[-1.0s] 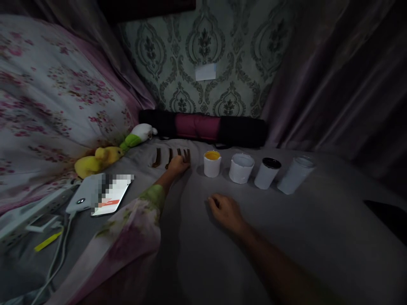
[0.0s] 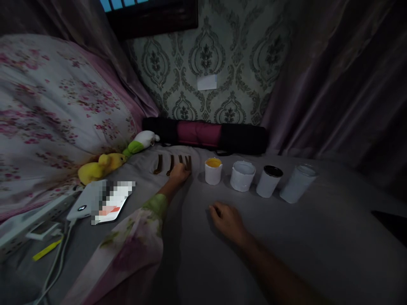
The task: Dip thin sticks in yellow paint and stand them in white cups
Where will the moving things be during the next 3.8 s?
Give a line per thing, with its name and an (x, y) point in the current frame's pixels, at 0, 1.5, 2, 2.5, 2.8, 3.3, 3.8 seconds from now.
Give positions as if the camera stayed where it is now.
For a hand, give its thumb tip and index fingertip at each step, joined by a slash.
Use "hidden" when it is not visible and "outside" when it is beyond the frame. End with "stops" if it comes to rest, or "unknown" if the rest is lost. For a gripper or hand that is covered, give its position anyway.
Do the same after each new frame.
thin golden stick: hidden hidden hidden (191, 166) (191, 165) (192, 163) (202, 160)
left hand: (190, 172)/(188, 172) (190, 171)/(190, 170) (191, 167)/(191, 165) (196, 168)/(197, 170) (197, 173)/(197, 172) (200, 178)/(200, 175) (208, 184)/(209, 180)
right hand: (212, 207)/(215, 216) (212, 207)/(214, 216) (212, 207)/(214, 216) (213, 208)/(214, 216) (212, 208)/(215, 216) (213, 207)/(215, 217) (225, 197)/(223, 207)

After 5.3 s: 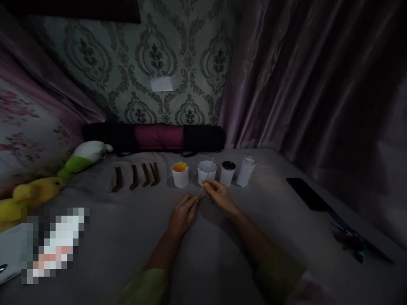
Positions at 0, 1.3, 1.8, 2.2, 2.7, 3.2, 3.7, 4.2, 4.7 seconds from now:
thin golden stick: (206, 178) (209, 181) (209, 183) (208, 185) (217, 185) (219, 187) (220, 190) stops
left hand: (197, 204)/(202, 196) (196, 203)/(200, 198) (196, 203)/(199, 195) (201, 203)/(201, 196) (205, 202)/(205, 199) (206, 205)/(207, 202) stops
right hand: (205, 184)/(203, 184) (206, 184)/(205, 186) (208, 183)/(206, 184) (210, 184)/(207, 184) (216, 186)/(213, 188) (217, 189)/(215, 192) (222, 185)/(219, 186) (233, 176)/(228, 178) (238, 174)/(234, 177)

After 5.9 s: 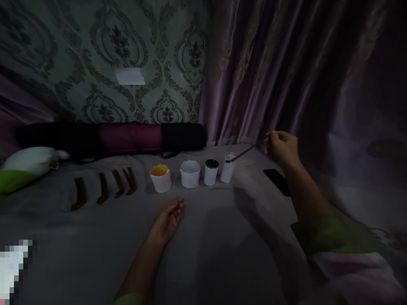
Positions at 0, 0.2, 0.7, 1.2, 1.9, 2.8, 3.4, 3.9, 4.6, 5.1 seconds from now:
thin golden stick: (245, 151) (248, 146) (249, 141) (242, 145) (235, 153) stops
right hand: (271, 131)/(265, 136) (275, 124)/(269, 130) (270, 119)/(263, 125) (255, 127)/(250, 132) (238, 140)/(237, 144) (235, 149)/(234, 151) (236, 148)/(235, 151) (245, 144)/(244, 147) (210, 181)/(211, 187) (188, 193)/(188, 202)

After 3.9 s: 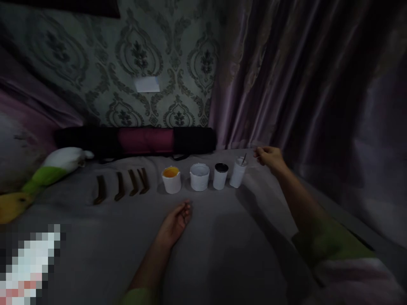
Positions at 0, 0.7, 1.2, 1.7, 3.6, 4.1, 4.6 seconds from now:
left hand: (185, 206)/(188, 202) (185, 204)/(186, 202) (185, 203)/(186, 201) (166, 190)/(166, 190) unknown
right hand: (257, 148)/(255, 152) (219, 185)/(220, 191) (197, 196)/(197, 204) (198, 198)/(198, 206) stops

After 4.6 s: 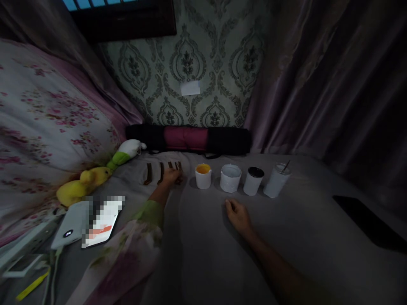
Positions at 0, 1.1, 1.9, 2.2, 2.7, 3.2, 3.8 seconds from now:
thin golden stick: hidden (179, 172) (184, 177) (186, 175) (198, 172) (216, 177) (230, 191)
left hand: (183, 173)/(182, 174) (187, 180)/(187, 178) (195, 190)/(193, 186) (197, 191)/(197, 187) (204, 196)/(206, 190) (210, 202)/(215, 197) (213, 209)/(220, 201)
right hand: (226, 201)/(227, 210) (226, 201)/(226, 209) (226, 201)/(226, 210) (227, 201)/(226, 210) (227, 200)/(225, 208) (227, 200)/(225, 205) (228, 200)/(226, 196)

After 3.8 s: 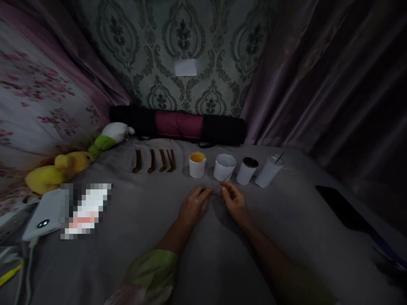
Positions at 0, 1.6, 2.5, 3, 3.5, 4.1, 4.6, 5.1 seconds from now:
thin golden stick: (225, 180) (235, 183) (228, 186) (227, 185) (227, 186) (229, 188) (263, 178) (299, 157)
left hand: (208, 197)/(215, 190) (211, 189)/(212, 188) (209, 190)/(210, 191) (207, 190)/(208, 190) (207, 190)/(207, 190) (208, 190)/(207, 190) (199, 189)/(201, 187) (197, 188)/(199, 186)
right hand: (223, 189)/(220, 184) (230, 186)/(226, 183) (233, 184)/(227, 183) (246, 180)/(239, 178) (253, 178)/(247, 177) (258, 178)/(251, 179) (296, 167)/(288, 169) (350, 141)/(337, 145)

